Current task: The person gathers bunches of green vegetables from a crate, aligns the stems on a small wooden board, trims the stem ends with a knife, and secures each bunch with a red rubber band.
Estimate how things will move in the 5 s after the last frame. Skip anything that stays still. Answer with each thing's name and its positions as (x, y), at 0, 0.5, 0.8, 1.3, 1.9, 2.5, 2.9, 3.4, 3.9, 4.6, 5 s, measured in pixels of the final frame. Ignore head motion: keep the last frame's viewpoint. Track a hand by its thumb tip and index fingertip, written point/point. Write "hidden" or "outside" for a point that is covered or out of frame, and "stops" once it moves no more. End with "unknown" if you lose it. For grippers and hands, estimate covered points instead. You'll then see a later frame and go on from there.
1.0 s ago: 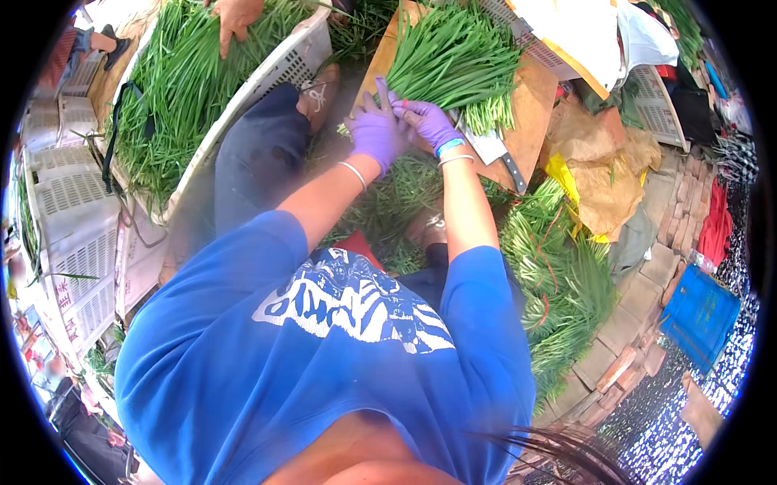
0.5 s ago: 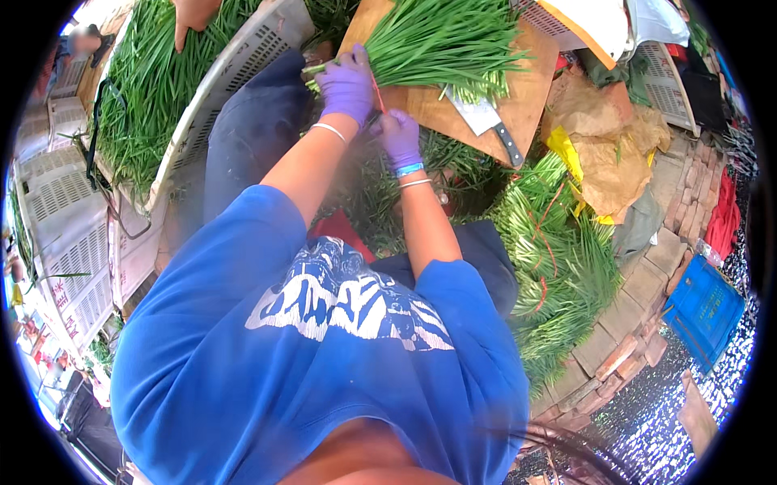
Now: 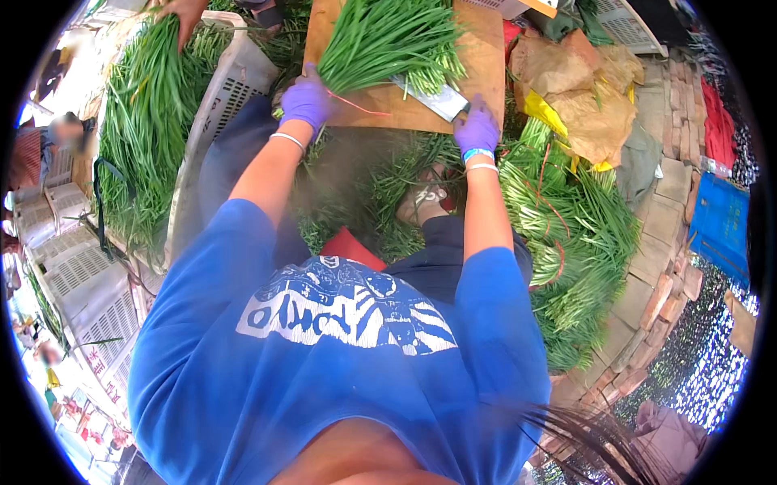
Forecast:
bunch of green chives: (346, 58) (264, 128) (290, 100) (320, 93) (315, 93) (297, 116) (295, 116) (296, 114) (300, 119) (309, 128) (297, 143)
cleaver with black handle: (444, 102) (428, 169) (464, 181) (445, 136) (396, 98) (388, 110) (362, 108) (348, 86) (364, 95) (371, 79) (374, 92)
red band: (346, 102) (259, 135) (314, 97) (335, 86) hidden hidden hidden hidden (298, 155) (315, 173) hidden
left hand: (332, 105)/(308, 74) (261, 140)/(310, 119) (339, 96)/(364, 90) (339, 67)/(336, 53) (385, 58)/(391, 51) (356, 126)/(346, 67) (352, 123)/(343, 92) (345, 117)/(331, 89) (350, 121)/(341, 91) (336, 122)/(327, 59) (340, 151)/(337, 110)
right hand: (460, 116)/(477, 96) (436, 197)/(434, 192) (466, 207)/(459, 208) (440, 174)/(449, 158) (388, 145)/(401, 126) (384, 163)/(397, 139) (370, 155)/(374, 143) (346, 127)/(344, 134) (358, 131)/(356, 132) (400, 97)/(409, 74) (345, 147)/(328, 122)

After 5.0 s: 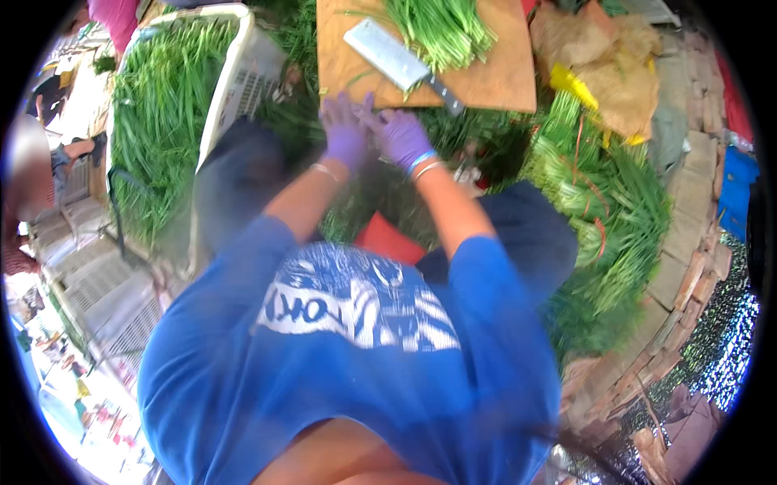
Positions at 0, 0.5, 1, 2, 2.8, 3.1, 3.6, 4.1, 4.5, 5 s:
bunch of green chives: (328, 131) (339, 135) (370, 179) (374, 244) (397, 184) (471, 254) (443, 274) (444, 255) (445, 246) (444, 263)
left hand: (372, 138)/(368, 96) (373, 155)/(369, 114) (393, 193)/(388, 152) (416, 240)/(407, 204) (432, 215)/(422, 146) (471, 274)/(525, 225) (443, 292)/(506, 232) (460, 260)/(483, 227) (473, 250)/(495, 228) (474, 264)/(499, 234)
right hand: (379, 134)/(360, 108) (476, 89)/(480, 79) (443, 194)/(457, 165) (464, 272)/(464, 258) (484, 282)/(497, 269) (482, 298)/(491, 297) (484, 327)/(459, 320) (456, 344)/(442, 348) (447, 343)/(438, 346) (492, 312)/(492, 307)

